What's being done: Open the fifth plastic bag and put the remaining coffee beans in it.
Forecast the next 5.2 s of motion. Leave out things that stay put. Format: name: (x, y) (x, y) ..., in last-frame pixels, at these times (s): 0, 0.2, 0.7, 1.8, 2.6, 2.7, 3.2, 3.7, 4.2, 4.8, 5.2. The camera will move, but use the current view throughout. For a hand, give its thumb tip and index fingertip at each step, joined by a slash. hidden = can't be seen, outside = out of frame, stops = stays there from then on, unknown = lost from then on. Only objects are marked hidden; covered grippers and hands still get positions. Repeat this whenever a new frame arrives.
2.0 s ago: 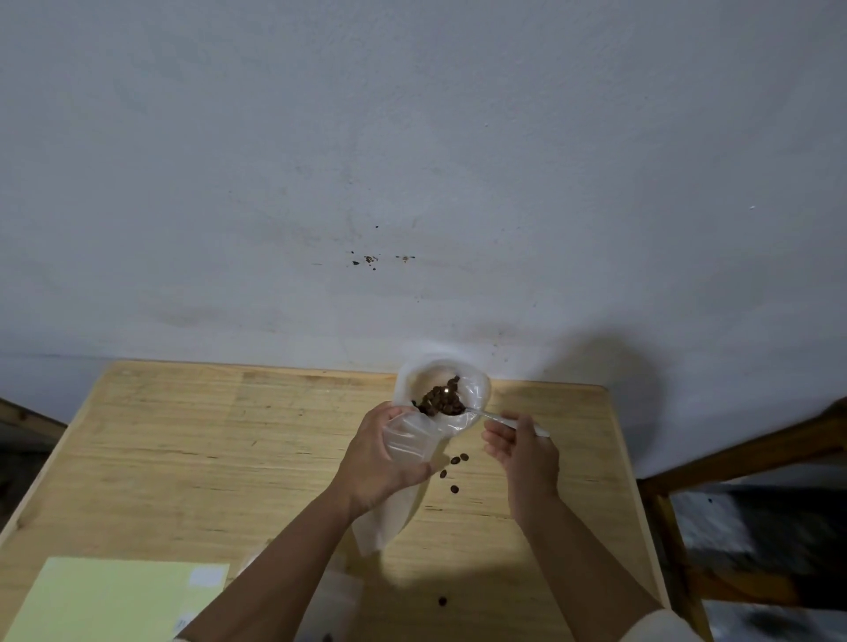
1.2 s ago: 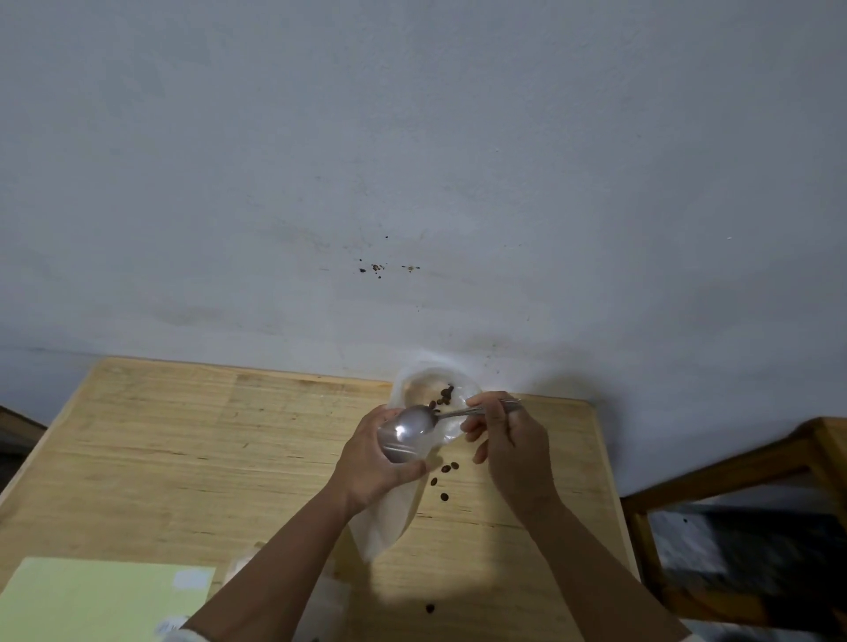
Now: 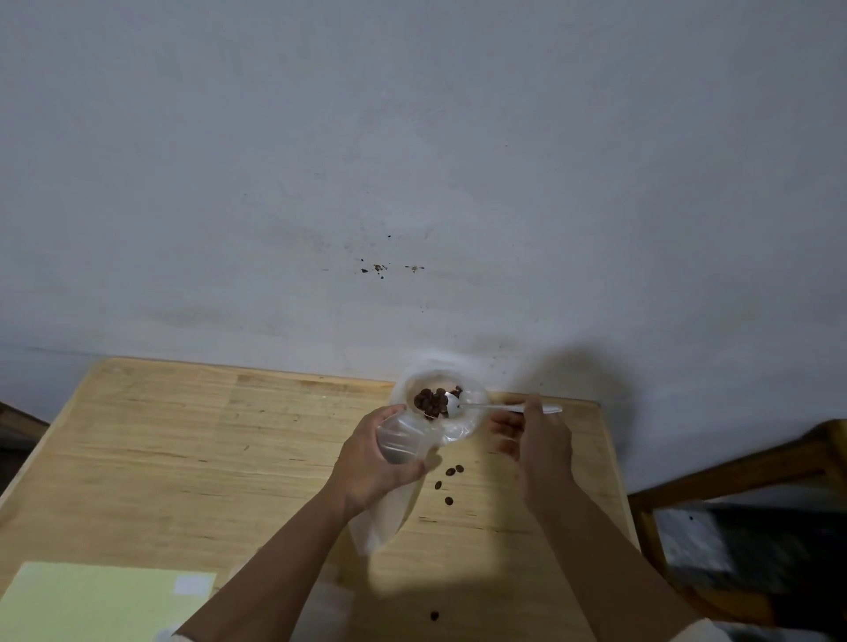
metal spoon: (487, 406) (461, 409) (470, 438) (479, 411) (475, 426) (476, 428) (474, 432) (469, 418) (471, 426) stops
right hand: (530, 398)/(503, 402) (505, 388)/(480, 399) (513, 431)/(490, 437) (520, 402)/(493, 406) (507, 434)/(491, 428) (511, 436)/(493, 432) (507, 439)/(488, 433) (521, 402)/(489, 411) (509, 437)/(494, 431) (499, 448)/(489, 434) (501, 439)/(486, 430)

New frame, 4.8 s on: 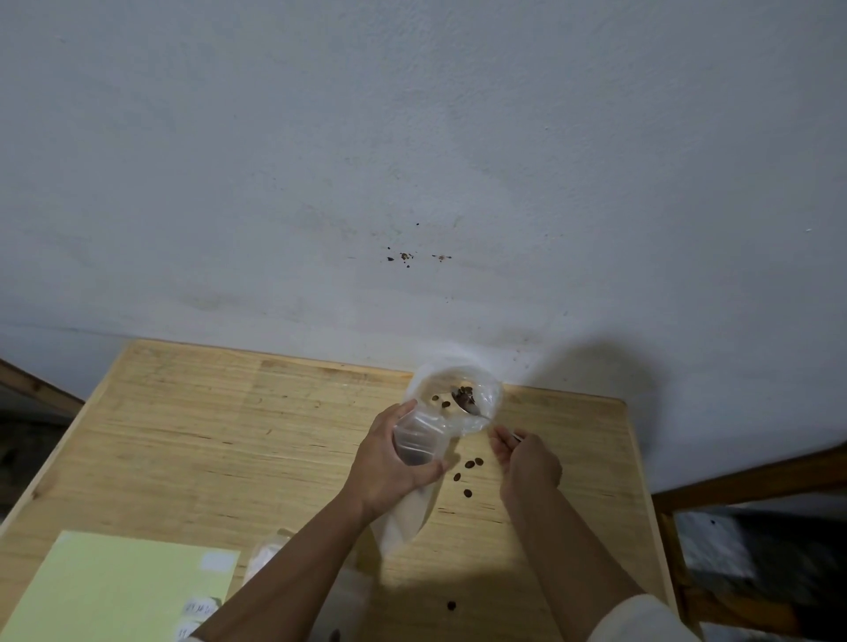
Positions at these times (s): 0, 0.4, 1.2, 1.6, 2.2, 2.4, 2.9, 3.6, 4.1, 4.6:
metal spoon: (490, 420) (494, 418) (491, 410) (499, 414) (509, 415) (493, 425) (493, 418) (498, 399) (482, 409) (494, 407)
right hand: (520, 443)/(510, 429) (522, 434)/(506, 424) (541, 398)/(511, 405) (540, 408)/(517, 410) (557, 423)/(531, 417) (524, 438)/(511, 428) (528, 428)/(509, 422) (552, 384)/(517, 395) (522, 407)/(499, 409) (529, 408)/(506, 409)

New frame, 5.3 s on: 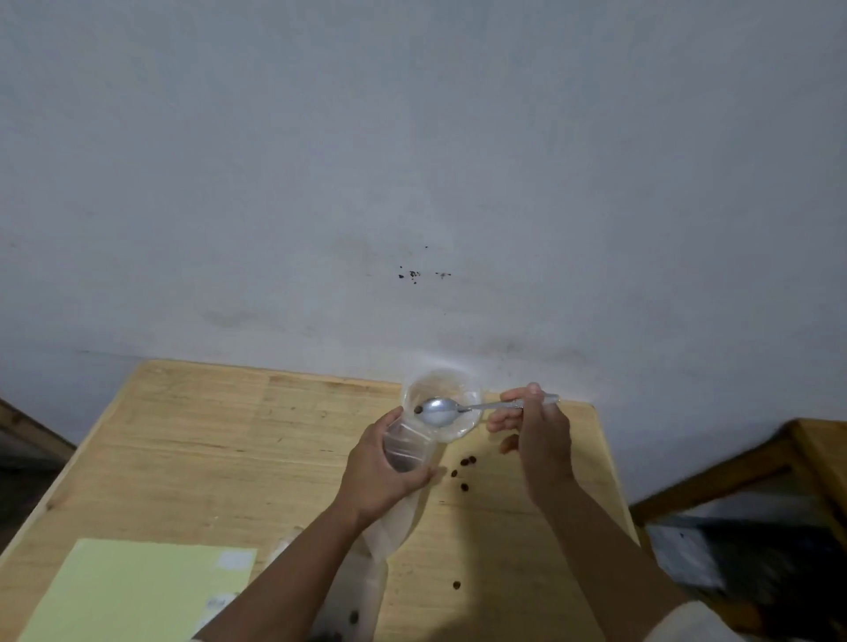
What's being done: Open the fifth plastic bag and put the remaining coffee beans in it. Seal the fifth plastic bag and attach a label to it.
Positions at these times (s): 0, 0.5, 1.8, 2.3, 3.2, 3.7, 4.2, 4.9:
metal spoon: (482, 406) (480, 438) (563, 469) stops
clear zip bag of coffee beans: (401, 484) (414, 484) (499, 488) (315, 543) outside (77, 613) outside outside
left hand: (446, 473)/(402, 407) (456, 471)/(429, 397) (523, 484)/(456, 402) (285, 433)/(275, 416) (202, 534)/(192, 538) (109, 522)/(115, 506) (33, 525)/(50, 514) outside/(20, 475)
right hand: (532, 388)/(502, 400) (516, 484)/(511, 478) (501, 423)/(494, 434) (391, 451)/(405, 434) (204, 534)/(207, 534) (200, 500)/(204, 479) (231, 580)/(227, 592) (11, 506)/(8, 516)

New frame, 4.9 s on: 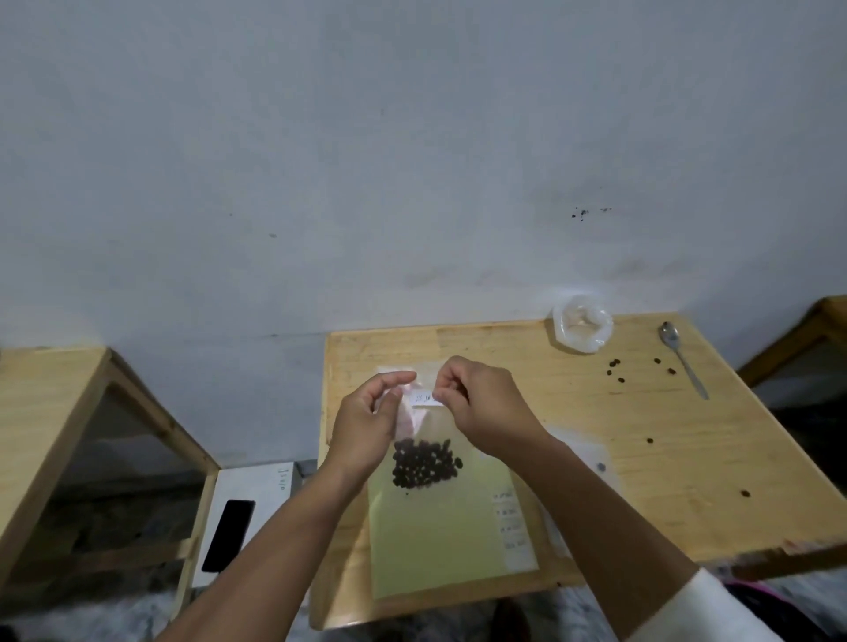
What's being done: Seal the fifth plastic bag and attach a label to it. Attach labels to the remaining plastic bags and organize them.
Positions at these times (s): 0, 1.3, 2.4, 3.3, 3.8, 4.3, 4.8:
clear zip bag of coffee beans: (422, 439) (408, 396) (421, 383) stops
clear zip bag of coffee beans: (582, 492) (582, 492) (582, 492) (569, 488) (566, 469) (459, 468) (426, 494)
small white label: (422, 397) (411, 364) (417, 368) stops
left hand: (396, 384)/(416, 373) (394, 356)/(398, 336) (412, 409)/(404, 378) (556, 465)/(549, 431) (547, 437)/(547, 420) (455, 431)/(459, 418) (420, 455)/(424, 437)
right hand: (437, 385)/(436, 392) (444, 386)/(437, 354) (446, 427)/(441, 420) (596, 465)/(601, 446) (599, 443)/(601, 426) (526, 474)/(519, 468) (517, 485)/(512, 485)

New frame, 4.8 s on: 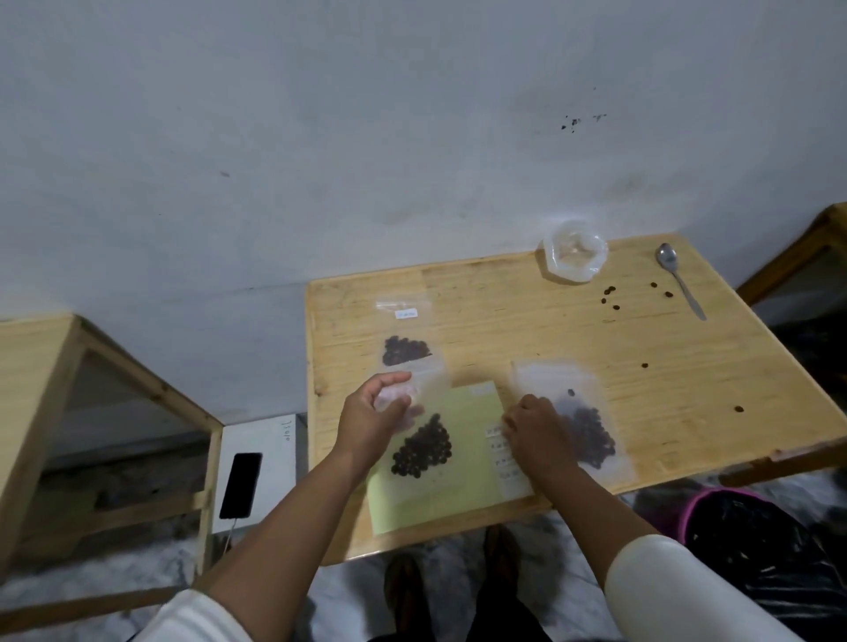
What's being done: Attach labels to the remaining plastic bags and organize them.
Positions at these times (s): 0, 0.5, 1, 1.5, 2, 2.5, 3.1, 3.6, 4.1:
clear zip bag of coffee beans: (418, 434) (416, 408) (399, 390) (394, 352) (405, 321) (409, 335) stops
clear zip bag of coffee beans: (574, 422) (574, 422) (574, 422) (574, 422) (574, 422) (574, 422) (574, 422) (562, 424) (559, 404)
small white label: hidden (416, 364) (398, 335) (390, 312) (402, 285) (405, 309) stops
left hand: (410, 396)/(412, 378) (387, 349)/(405, 340) (381, 326)/(388, 315) (371, 302)/(379, 288) (390, 301)/(384, 288) (391, 344)/(383, 328) (414, 353)/(412, 339) (548, 416)/(542, 393) (552, 380)/(557, 362)
right hand: (512, 418)/(508, 419) (436, 355)/(431, 363) (409, 326)/(403, 316) (414, 326)/(412, 311) (426, 316)/(423, 290) (426, 336)/(425, 337) (446, 352)/(455, 350) (598, 413)/(607, 397) (588, 391)/(604, 363)

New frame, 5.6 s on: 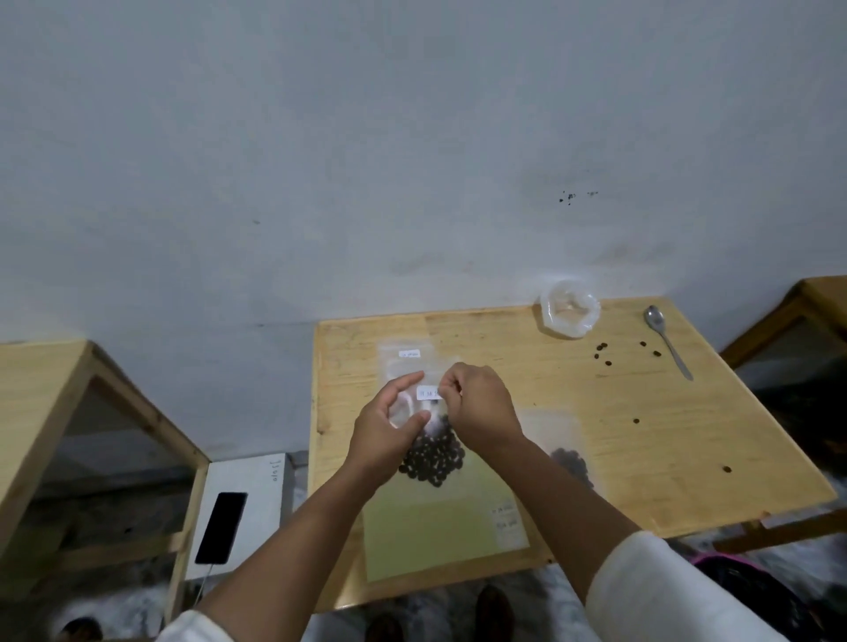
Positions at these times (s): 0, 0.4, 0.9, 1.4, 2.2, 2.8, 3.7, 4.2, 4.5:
clear zip bag of coffee beans: (430, 441) (414, 421) (408, 381) (408, 364) (412, 373) stops
clear zip bag of coffee beans: (559, 461) (559, 461) (559, 461) (559, 461) (559, 461) (559, 461) (514, 441) (435, 464) (429, 465)
small white label: (429, 393) (410, 373) (406, 338) (400, 330) (408, 350) stops
left hand: (426, 410)/(425, 370) (398, 365)/(403, 355) (390, 334)/(398, 322) (381, 332)/(393, 320) (395, 392)/(394, 380) (478, 405)/(478, 387) (522, 417)/(521, 389) (436, 441)/(435, 413) (431, 443)/(429, 413)
right hand: (447, 381)/(443, 388) (422, 362)/(419, 344) (432, 361)/(426, 325) (425, 351)/(420, 334) (425, 384)/(424, 389) (521, 412)/(527, 397) (532, 426)/(545, 397) (508, 496)/(510, 495) (511, 494)/(511, 497)

